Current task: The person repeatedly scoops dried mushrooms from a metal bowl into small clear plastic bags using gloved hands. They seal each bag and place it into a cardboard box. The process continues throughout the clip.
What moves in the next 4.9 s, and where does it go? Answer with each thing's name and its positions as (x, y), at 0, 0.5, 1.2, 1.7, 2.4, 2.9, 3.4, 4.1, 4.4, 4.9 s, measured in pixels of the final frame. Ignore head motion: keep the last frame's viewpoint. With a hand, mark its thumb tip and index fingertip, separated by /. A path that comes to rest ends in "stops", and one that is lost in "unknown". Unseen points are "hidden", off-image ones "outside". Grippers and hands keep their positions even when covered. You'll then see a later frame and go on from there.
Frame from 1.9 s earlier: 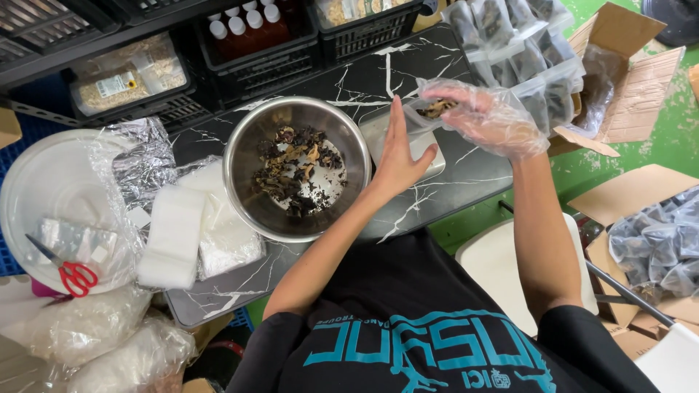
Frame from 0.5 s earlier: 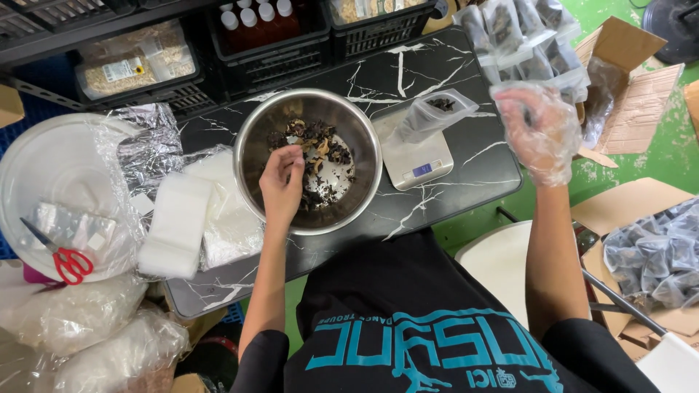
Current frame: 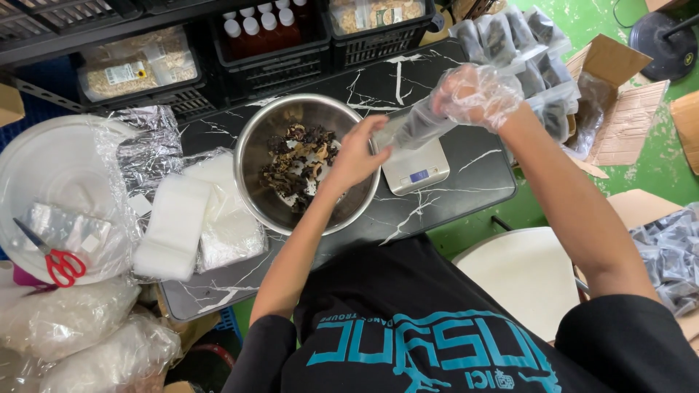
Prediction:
clear zip pouch of dried mushrooms: (415, 124) (436, 132) (428, 163) (434, 166) (419, 178) (401, 180) (390, 170) (371, 168) (361, 170) (375, 172)
left hand: (390, 150)/(388, 119) (436, 128)/(434, 116) (424, 167)/(421, 128) (423, 164)/(420, 132) (425, 169)/(420, 134) (411, 137)/(419, 145) (403, 131)/(411, 136) (392, 157)/(385, 157) (371, 130)/(370, 141) (397, 183)/(382, 137)
right hand: (448, 69)/(435, 96) (466, 106)/(461, 93) (469, 137)/(453, 133) (494, 167)/(467, 151) (491, 121)/(473, 127) (432, 142)/(420, 154) (418, 155)/(420, 160) (404, 167)/(400, 167) (402, 164)/(401, 164) (406, 157)/(400, 143)

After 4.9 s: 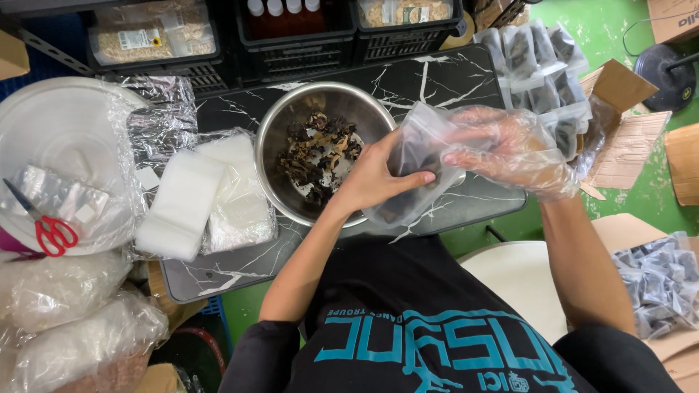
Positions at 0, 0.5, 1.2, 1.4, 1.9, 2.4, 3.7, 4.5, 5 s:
clear zip pouch of dried mushrooms: (417, 166) (425, 162) (426, 167) (419, 159) (439, 217) (446, 222) (432, 181) (423, 189) (428, 160)
left hand: (440, 180)/(425, 131) (438, 178)/(432, 131) (433, 151)/(431, 152) (432, 141)/(426, 149) (438, 172)/(440, 170) (455, 184)/(458, 178) (432, 140)/(436, 144) (438, 149)/(438, 147) (434, 129)/(437, 128)
right hand: (453, 154)/(448, 139) (462, 137)/(453, 132) (459, 132)/(457, 126) (475, 160)/(436, 148) (443, 190)/(459, 194) (459, 206)/(469, 215) (448, 146)/(449, 104) (442, 167)/(442, 163) (462, 149)/(466, 137)

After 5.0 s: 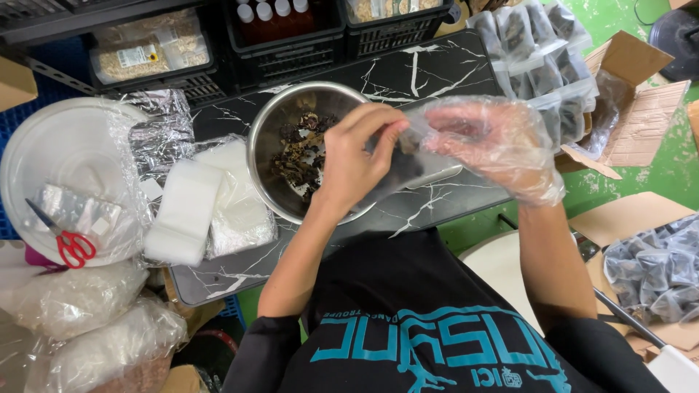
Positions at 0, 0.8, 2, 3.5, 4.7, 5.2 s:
clear zip pouch of dried mushrooms: (402, 153) (431, 135) (442, 118) (467, 56) (453, 60) (453, 60)
clear zip pouch: hidden hidden (188, 175) (343, 170) (470, 170) (475, 161)
left hand: (404, 121)/(407, 120) (424, 91)/(427, 87) (198, 190)/(202, 189) (334, 176)/(333, 183) (494, 205)/(482, 208) (493, 182)/(478, 189)
right hand: (434, 139)/(438, 127) (489, 120)/(492, 137) (481, 128)/(507, 100) (492, 50)/(529, 4) (520, 206)/(527, 222) (508, 187)/(503, 186)

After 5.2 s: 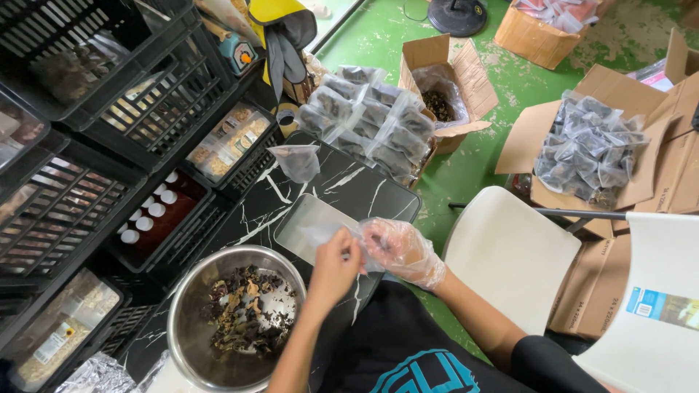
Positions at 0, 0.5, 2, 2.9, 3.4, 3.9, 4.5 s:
clear zip pouch: (333, 242) (325, 231) (300, 255) (281, 281) (194, 327) (159, 367) outside
left hand: (359, 245)/(353, 258) (357, 255)/(356, 257) (264, 260)/(262, 266) (234, 312)/(231, 309) (148, 370)/(144, 365) outside (212, 365)/(139, 368)
right hand: (368, 243)/(365, 244) (352, 249)/(358, 265) (325, 268)/(325, 266) (300, 292)/(290, 271) (226, 334)/(208, 310) (185, 377)/(174, 352) outside

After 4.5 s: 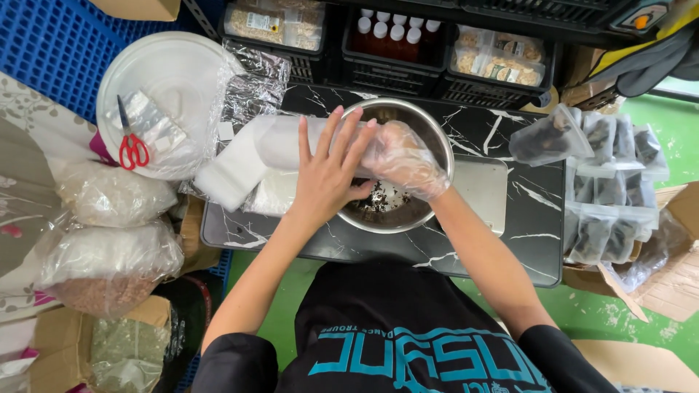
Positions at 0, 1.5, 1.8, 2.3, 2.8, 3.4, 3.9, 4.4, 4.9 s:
clear zip pouch: (311, 144) (344, 153) (319, 156) (319, 159) (334, 159) (357, 196) (358, 180) (354, 166) (362, 163)
handful of dried mushrooms: hidden hidden hidden hidden (405, 129) (369, 145) hidden hidden hidden
left hand: (367, 175)/(371, 121) (368, 176)/(330, 120) (351, 177)/(304, 119) (348, 180)/(308, 124) (357, 183)/(324, 124) (344, 166)/(390, 142) (408, 184)/(381, 98) (430, 179)/(444, 149) (427, 195)/(444, 160)
right hand: (342, 151)/(340, 143) (365, 125)/(356, 114) (363, 171)/(361, 154) (388, 150)/(390, 149) (408, 114)/(398, 120) (354, 141)/(362, 148) (375, 192)/(384, 186) (373, 219)/(368, 217) (387, 195)/(362, 191)

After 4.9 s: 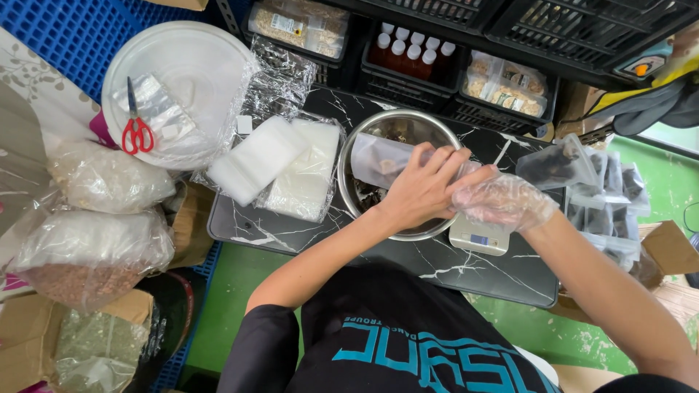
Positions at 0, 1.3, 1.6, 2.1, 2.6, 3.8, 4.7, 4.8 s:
clear zip pouch: (399, 166) (414, 177) (406, 172) (366, 139) (351, 129) (391, 156) (382, 143) (357, 135)
handful of dried mushrooms: hidden (390, 175) (381, 172) (342, 158) (327, 149) (363, 154) (350, 144) (334, 148)
left hand: (450, 204)/(478, 170) (394, 170)/(392, 153) (385, 167)/(381, 152) (341, 147)/(331, 144) (316, 139)/(315, 137) (372, 145)/(370, 130) (364, 159)/(349, 122) (334, 152)/(318, 118)
right hand: (431, 196)/(402, 192) (424, 169)/(398, 155) (433, 185)/(408, 167) (435, 139)/(430, 132) (410, 191)/(411, 180) (404, 165)/(398, 151) (480, 136)/(428, 118) (468, 127)/(438, 116)

